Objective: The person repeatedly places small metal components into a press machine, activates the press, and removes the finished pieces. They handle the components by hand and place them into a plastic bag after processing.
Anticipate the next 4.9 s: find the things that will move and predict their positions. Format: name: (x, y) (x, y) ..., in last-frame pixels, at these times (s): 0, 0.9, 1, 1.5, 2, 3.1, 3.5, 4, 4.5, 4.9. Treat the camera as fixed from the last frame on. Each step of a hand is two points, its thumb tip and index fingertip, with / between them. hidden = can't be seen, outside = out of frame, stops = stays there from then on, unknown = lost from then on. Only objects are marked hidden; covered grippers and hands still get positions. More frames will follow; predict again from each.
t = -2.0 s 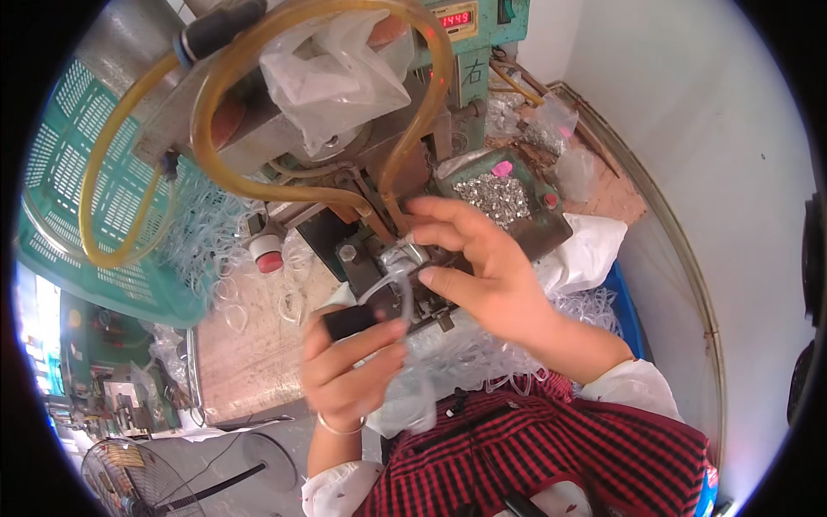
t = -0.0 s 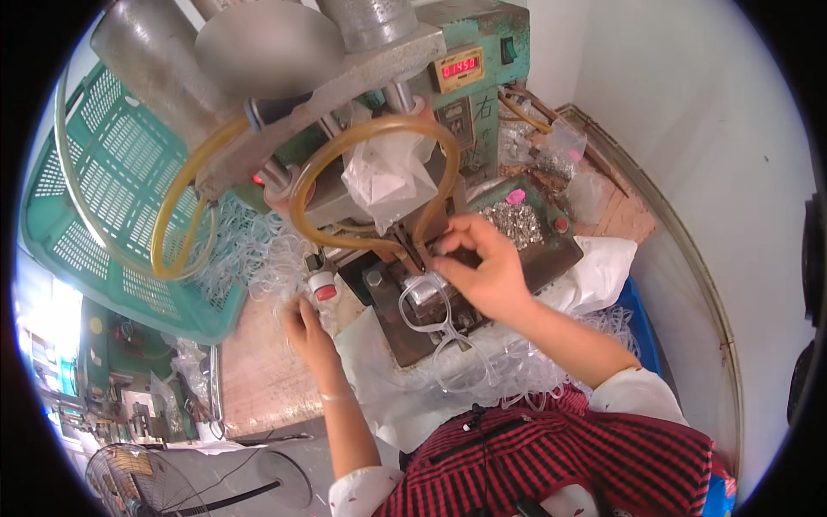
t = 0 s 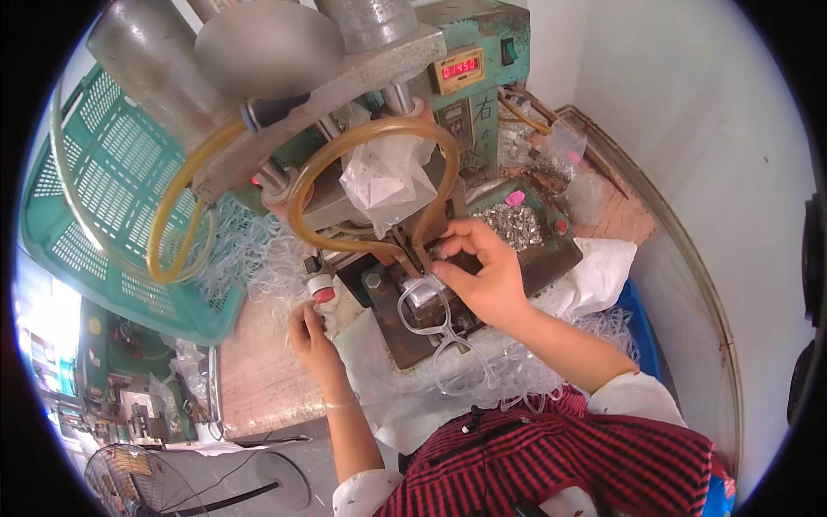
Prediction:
clear plastic eyeglass frame: (297, 314) (451, 330) (451, 333) (450, 334) (450, 334) hidden hidden hidden hidden hidden
clear plastic eyeglass frame: hidden hidden hidden hidden (301, 332) (313, 335) (441, 337) stops
small metal hinge: hidden hidden hidden hidden (563, 251) (426, 269) hidden hidden hidden hidden
left hand: (304, 310)/(306, 306) (453, 345)/(453, 339) (451, 345)/(454, 340) (292, 377)/(276, 363) (280, 337)/(277, 318) (324, 341)/(326, 320) (456, 346)/(451, 340) (448, 361)/(445, 342) (305, 301)/(291, 302) (303, 310)/(302, 319)
right hand: (441, 270)/(445, 237) (540, 236)/(540, 214) (534, 257)/(533, 244) (538, 249)/(538, 243) (568, 261)/(567, 254) (439, 293)/(437, 242) (542, 241)/(535, 225) (521, 262)/(523, 257) (506, 249)/(506, 238) (581, 262)/(581, 255)

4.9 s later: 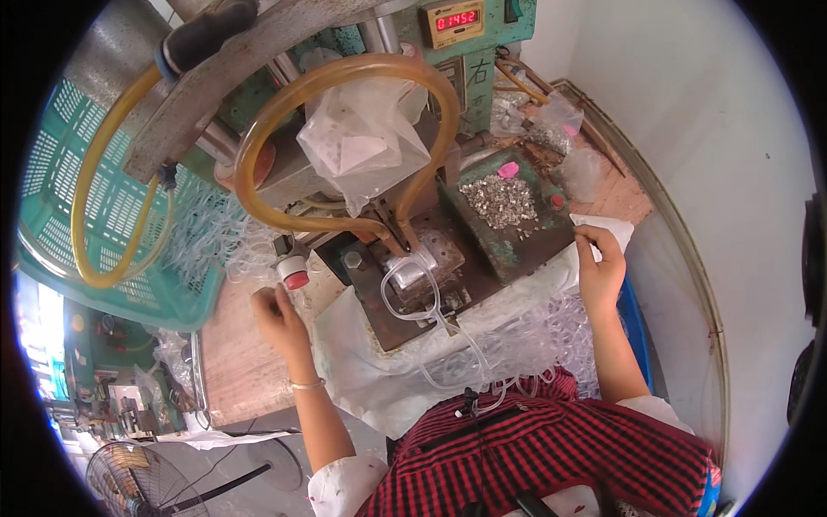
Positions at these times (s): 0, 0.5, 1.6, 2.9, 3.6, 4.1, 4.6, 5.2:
clear plastic eyeglass frame: (269, 287) (301, 300) (436, 317) (433, 318) hidden hidden hidden hidden
clear plastic eyeglass frame: hidden hidden hidden (283, 290) (324, 323) (438, 316) stops
small metal hinge: (575, 230) (418, 228) hidden hidden hidden hidden hidden hidden
small metal hinge: hidden hidden hidden (447, 224) (414, 242) hidden hidden hidden
left hand: (281, 287)/(279, 296) (293, 299)/(298, 291) (437, 328)/(439, 324) (284, 278)/(290, 281) (333, 336)/(321, 304) (437, 327)/(442, 324) (277, 304)/(263, 293) (284, 298)/(281, 283)
right hand: (577, 238)/(577, 230) (422, 247)/(427, 204) (527, 237)/(530, 230) (460, 234)/(459, 211) (429, 269)/(420, 219) (536, 228)/(535, 218) (538, 221)/(538, 214) (573, 242)/(573, 234)

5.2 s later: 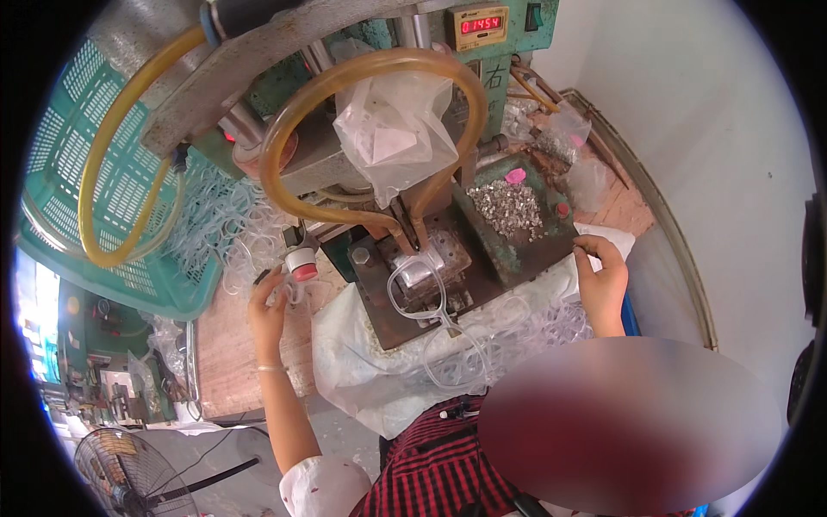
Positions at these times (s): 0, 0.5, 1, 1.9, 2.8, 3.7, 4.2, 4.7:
clear plastic eyeglass frame: (282, 291) (322, 312) (369, 408) (440, 318) (440, 318) hidden hidden hidden
clear plastic eyeglass frame: hidden hidden hidden hidden (279, 294) (418, 321) (445, 317) (440, 316)
small metal hinge: (575, 243) (430, 228) (418, 244) hidden hidden hidden hidden hidden
small metal hinge: hidden hidden hidden hidden (493, 251) (416, 244) hidden hidden
left hand: (283, 292)/(282, 276) (291, 298)/(311, 293) (342, 356)/(370, 358) (393, 348)/(401, 342) (251, 276)/(258, 261) (415, 341)/(413, 334) (442, 328)/(445, 321) (226, 325)/(211, 310)
right hand: (577, 250)/(577, 243) (430, 246)/(438, 206) (430, 277)/(426, 216) (530, 240)/(534, 232) (507, 257)/(507, 251) (434, 255)/(429, 207) (535, 243)/(535, 237) (533, 227)/(533, 218)

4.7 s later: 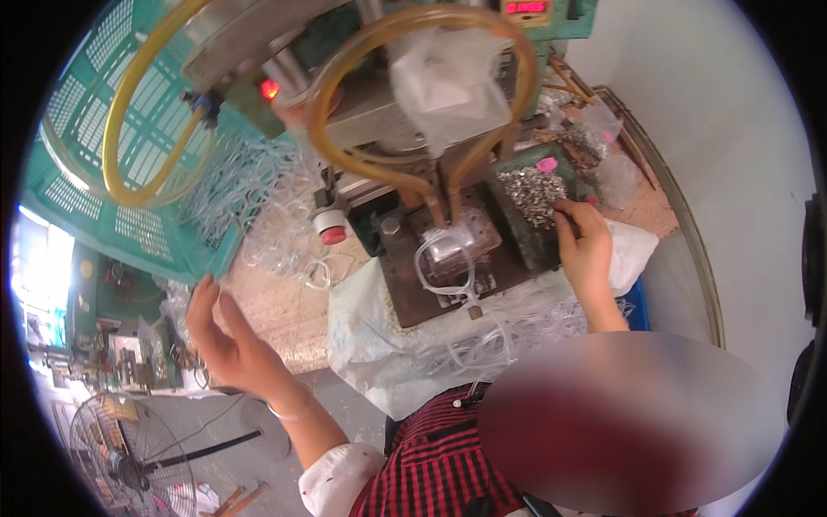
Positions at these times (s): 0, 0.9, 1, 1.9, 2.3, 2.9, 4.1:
clear plastic eyeglass frame: hidden (293, 256) (313, 268) (479, 296) (466, 294) stops
clear plastic eyeglass frame: hidden hidden hidden hidden hidden (277, 279) (480, 297)
left hand: (243, 293)/(230, 277) (295, 254)/(301, 251) (305, 265)/(313, 257) (466, 308)/(472, 304) (373, 340)/(350, 325) (264, 295)/(259, 288) (501, 357)/(477, 365)
right hand: (560, 217)/(561, 208) (462, 221)/(470, 175) (460, 225)/(471, 177) (565, 226)/(565, 214) (559, 226)/(561, 224) (593, 238)/(594, 230) (493, 228)/(486, 190)

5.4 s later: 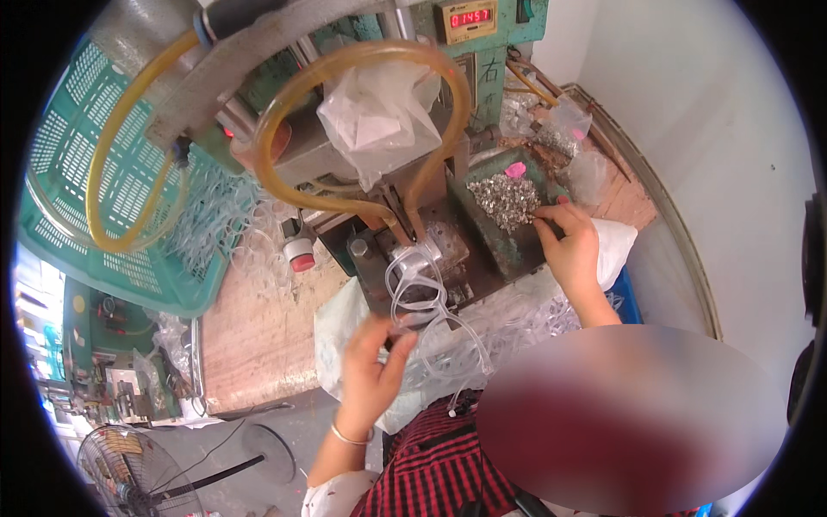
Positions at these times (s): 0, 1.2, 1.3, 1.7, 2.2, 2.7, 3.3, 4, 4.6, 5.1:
clear plastic eyeglass frame: (413, 310) (393, 399) (402, 352) (435, 311) (425, 299) (425, 299) (425, 299) hidden hidden hidden
clear plastic eyeglass frame: hidden hidden hidden hidden hidden hidden (256, 256) (237, 315) (446, 311) (437, 310)
pile of clear eyeglass frames: (498, 336) (498, 336) (498, 336) (498, 336) (496, 370) (580, 341) hidden hidden hidden hidden
small metal hinge: hidden hidden hidden hidden hidden hidden (463, 235) (419, 235) hidden hidden
left hand: (414, 336)/(410, 323) (335, 352)/(378, 350) (367, 337)/(405, 340) (434, 293)/(459, 306) (414, 377)/(395, 363) (600, 374)/(594, 342) (262, 268)/(248, 264) (233, 308)/(246, 295) (442, 321)/(448, 311) (326, 340)/(308, 325)
right hand: (541, 219)/(541, 215) (441, 258)/(437, 210) (460, 246)/(454, 206) (544, 217)/(540, 203) (524, 231)/(526, 227) (538, 229)/(535, 219) (476, 248)/(475, 230) (434, 265)/(428, 217) (546, 226)/(545, 213) (542, 228)/(545, 226)

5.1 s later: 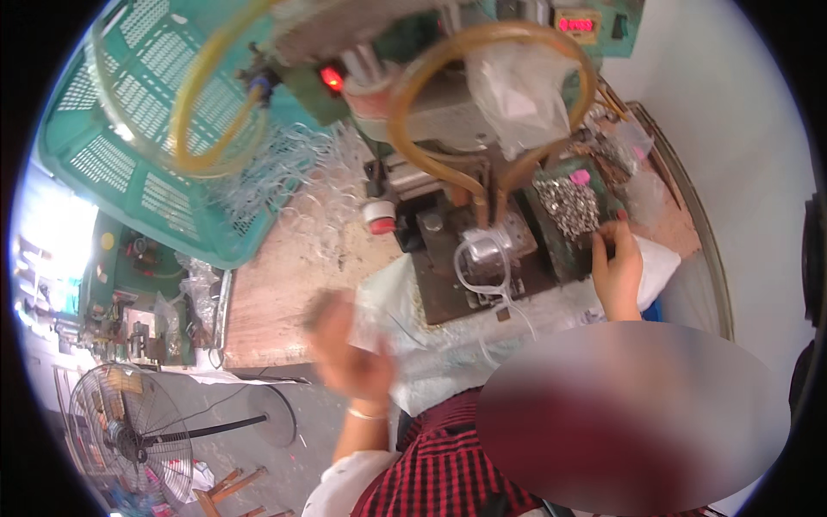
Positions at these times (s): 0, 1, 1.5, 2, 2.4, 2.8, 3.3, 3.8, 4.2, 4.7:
clear plastic eyeglass frame: hidden hidden (283, 239) (502, 296) (498, 303) (494, 297) (494, 297) (494, 297) hidden hidden
clear plastic eyeglass frame: hidden hidden hidden hidden hidden hidden (290, 238) (347, 254) (317, 329) (498, 296)
small metal hinge: hidden (532, 222) (483, 218) hidden hidden hidden hidden hidden hidden hidden
small metal hinge: hidden hidden hidden hidden hidden hidden (629, 253) (496, 209) (492, 226) hidden
left hand: (375, 313)/(361, 296) (347, 244)/(335, 230) (284, 249)/(295, 243) (497, 314)/(505, 306) (498, 325)/(499, 309) (342, 221)/(338, 201) (295, 240)/(296, 236) (341, 254)/(348, 244) (334, 329)/(339, 309) (491, 312)/(506, 306)
right hand: (595, 237)/(598, 235) (545, 234)/(547, 220) (486, 230)/(494, 185) (604, 215)/(610, 192) (581, 245)/(585, 244) (572, 228)/(574, 219) (630, 262)/(632, 256) (493, 229)/(504, 193) (496, 238)/(502, 190) (594, 238)/(596, 224)

